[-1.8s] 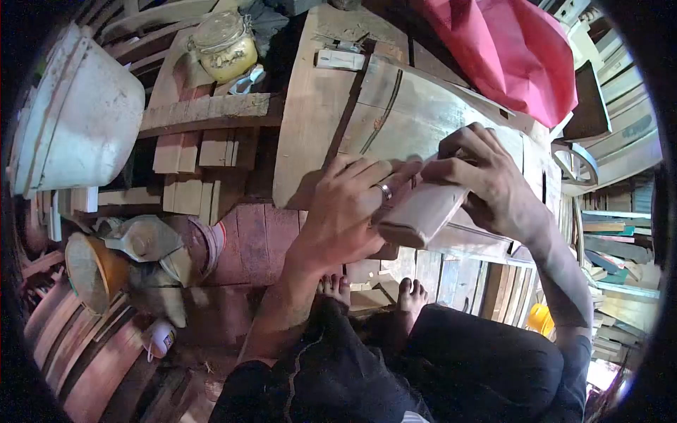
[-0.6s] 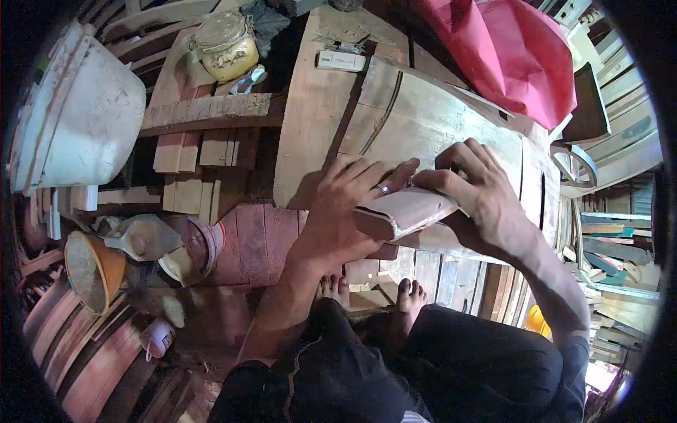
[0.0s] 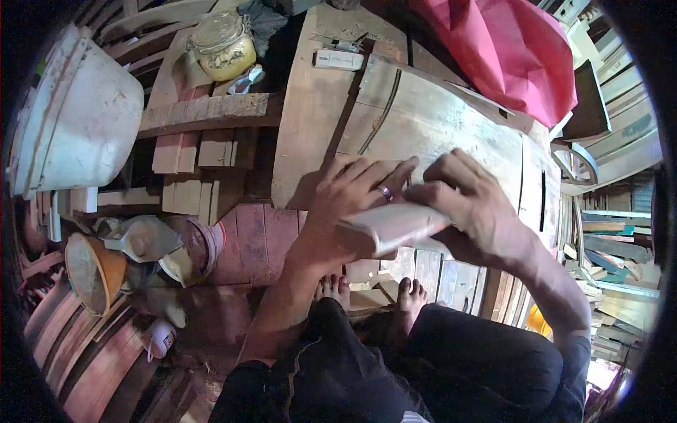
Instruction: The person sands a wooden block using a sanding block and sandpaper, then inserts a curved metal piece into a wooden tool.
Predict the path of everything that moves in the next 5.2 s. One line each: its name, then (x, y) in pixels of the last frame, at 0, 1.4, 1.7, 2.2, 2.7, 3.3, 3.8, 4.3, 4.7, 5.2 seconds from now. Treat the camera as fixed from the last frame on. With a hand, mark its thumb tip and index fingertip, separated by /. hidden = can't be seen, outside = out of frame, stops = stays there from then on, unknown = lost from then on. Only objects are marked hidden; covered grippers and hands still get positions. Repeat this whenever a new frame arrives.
left hand: (407, 231)/(415, 156) (406, 237)/(414, 160) (409, 241)/(412, 158) (408, 239)/(415, 159) (406, 231)/(413, 157) (401, 215)/(412, 160) (397, 224)/(404, 171) (401, 226)/(409, 171) (400, 220)/(411, 164) (400, 213)/(409, 167)
right hand: (424, 222)/(413, 195) (420, 233)/(411, 200) (422, 228)/(412, 195) (422, 234)/(410, 193) (421, 222)/(410, 187) (422, 223)/(411, 180) (416, 231)/(409, 185) (424, 231)/(398, 194) (424, 242)/(398, 205) (431, 229)/(411, 188)

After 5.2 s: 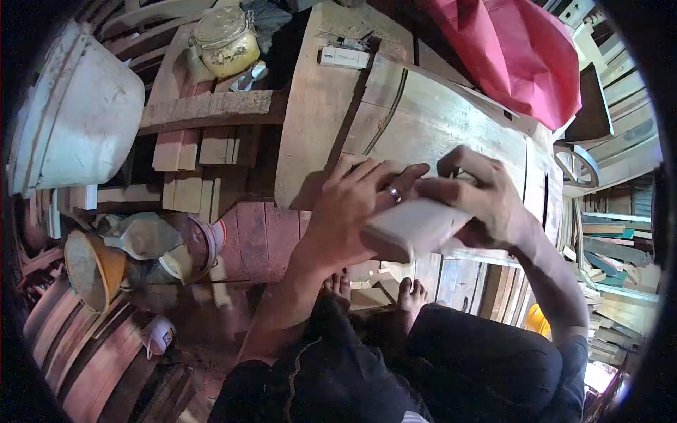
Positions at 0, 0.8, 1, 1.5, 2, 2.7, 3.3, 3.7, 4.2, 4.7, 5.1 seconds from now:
wooden sanding block wrapped in sandpaper: (436, 215) (440, 194) (422, 242) (442, 191) (434, 213) (422, 242) (430, 223) (425, 251) (444, 198) (428, 242) (434, 233)
left hand: (404, 215)/(414, 168) (408, 222)/(415, 169) (412, 221)/(414, 166) (406, 220)/(416, 171) (408, 229)/(415, 169) (409, 208)/(417, 166) (403, 211)/(412, 167) (402, 207)/(417, 167) (403, 212)/(413, 167) (403, 215)/(414, 167) (409, 218)/(416, 170)
right hand: (436, 232)/(419, 191) (440, 214)/(423, 166) (431, 245)/(407, 218) (442, 213)/(428, 163) (436, 227)/(416, 183) (433, 240)/(405, 214) (436, 224)/(409, 203) (431, 236)/(404, 223) (451, 200)/(429, 167) (435, 238)/(404, 224) (434, 230)/(412, 207)

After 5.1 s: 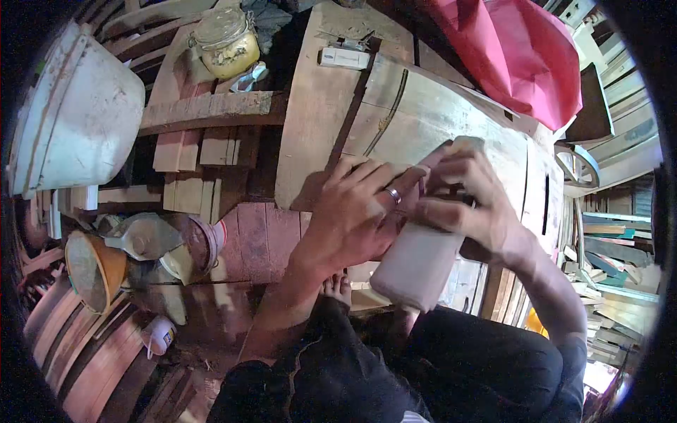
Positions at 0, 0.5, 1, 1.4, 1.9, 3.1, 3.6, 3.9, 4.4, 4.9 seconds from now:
wooden sanding block wrapped in sandpaper: (434, 235) (438, 191) (424, 251) (427, 251) (440, 204) (426, 247) (446, 144) (447, 147) (452, 153) (453, 154)
small curved metal piece: (421, 188) (419, 191) (417, 194) (418, 194) (416, 184) (417, 193) (403, 189) (398, 196) (391, 191) (406, 172)
left hand: (410, 219)/(416, 171) (408, 209)/(423, 170) (407, 211)/(418, 169) (404, 212)/(416, 172) (404, 222)/(415, 169) (397, 216)/(408, 173) (412, 231)/(413, 160) (415, 236)/(413, 161) (404, 229)/(402, 160) (391, 189)/(392, 174)
right hand: (434, 231)/(412, 208) (442, 201)/(424, 166) (435, 243)/(403, 231) (438, 238)/(406, 229) (446, 206)/(425, 182) (441, 234)/(406, 223) (456, 158)/(453, 128) (455, 163)/(452, 129) (457, 170)/(455, 133) (456, 173)/(455, 134)

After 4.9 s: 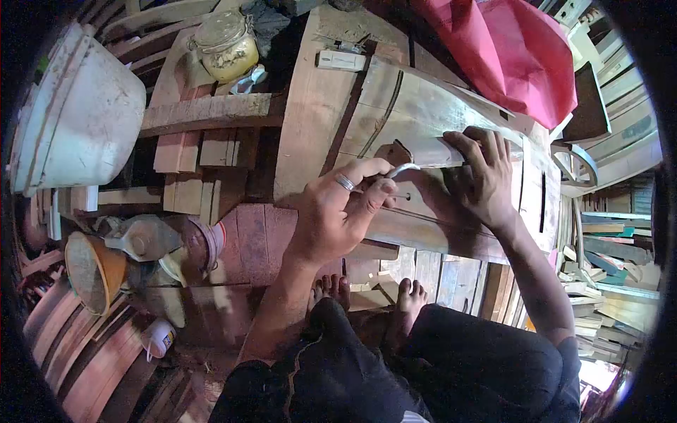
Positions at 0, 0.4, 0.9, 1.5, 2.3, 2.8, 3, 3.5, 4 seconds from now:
wooden sanding block wrapped in sandpaper: (449, 152) (448, 153) (449, 153) (448, 153) (451, 154) (449, 153) (449, 153) (444, 141) (489, 150)
small curved metal piece: (402, 169) (397, 178) (391, 174) (393, 174) (399, 175) (394, 175) (395, 179) (388, 183) (425, 200)
left hand: (388, 187)/(388, 172) (390, 190)/(382, 178) (401, 201)/(380, 189) (401, 200)/(380, 184) (399, 202)/(384, 183) (397, 198)/(388, 167) (401, 201)/(399, 160) (398, 205)/(393, 167) (438, 221)/(437, 183)
right hand: (452, 171)/(449, 132) (452, 170)/(450, 133) (451, 170)/(449, 133) (452, 169)/(449, 132) (445, 173)/(452, 134) (447, 169)/(452, 133) (449, 169)/(452, 133) (456, 156)/(451, 127) (438, 217)/(449, 166)

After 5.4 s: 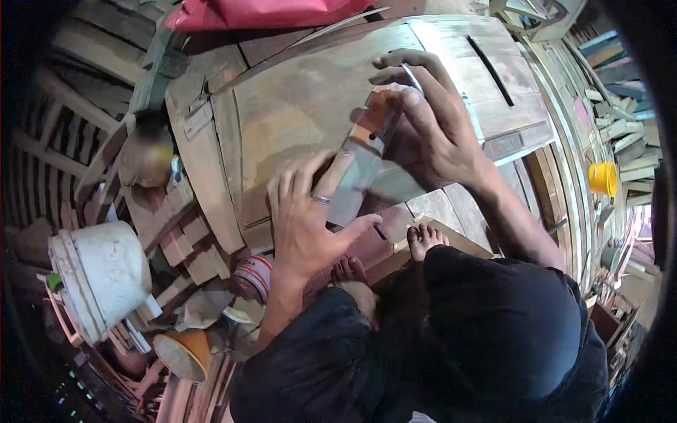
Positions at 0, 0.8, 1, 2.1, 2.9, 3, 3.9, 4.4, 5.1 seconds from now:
wooden sanding block wrapped in sandpaper: (365, 143) (326, 132) (325, 135) (331, 146) stops
small curved metal piece: (413, 79) (401, 101) (383, 111) (359, 136) (353, 151) (360, 139) (360, 161) (363, 162) (368, 143)
left hand: (370, 217)/(347, 154) (346, 184)/(311, 152) (350, 185)/(315, 153) (358, 202)/(326, 150) (346, 199)/(324, 146) (347, 200)/(324, 148) (348, 201)/(326, 156) (349, 200)/(326, 159) (357, 198)/(327, 169)
right hand: (402, 91)/(384, 75) (398, 106)/(378, 115) (379, 116)/(368, 127) (350, 145)/(353, 129) (346, 171)/(350, 147) (347, 163)/(351, 140) (349, 181)/(351, 154) (351, 174)/(357, 158) (354, 163)/(359, 148)

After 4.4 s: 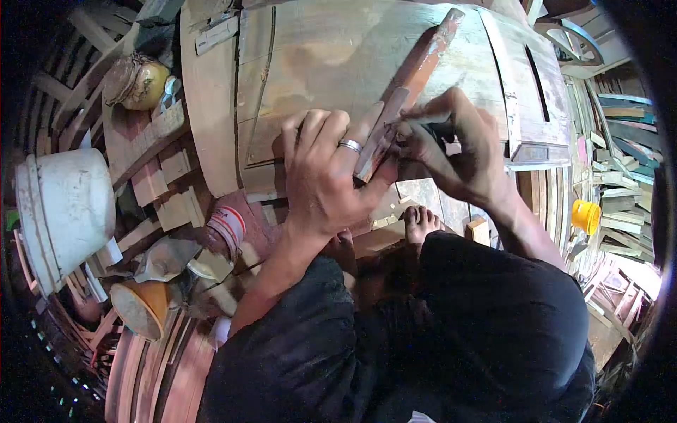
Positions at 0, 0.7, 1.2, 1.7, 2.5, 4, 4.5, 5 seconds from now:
small curved metal piece: (425, 122) (430, 105) (434, 105) (441, 94) (436, 105) (442, 96) (454, 84) (455, 83)
left hand: (389, 160)/(376, 108) (400, 161)/(370, 120) (388, 161)/(376, 111) (394, 160)/(373, 117) (388, 159)/(377, 113) (390, 161)/(375, 122) stops
right hand: (409, 131)/(418, 116) (410, 121)/(418, 107) (411, 117)/(422, 99) (418, 108)/(424, 91) (415, 118)/(419, 101) (419, 115)/(422, 106) (429, 98)/(428, 84) (433, 93)/(434, 81)

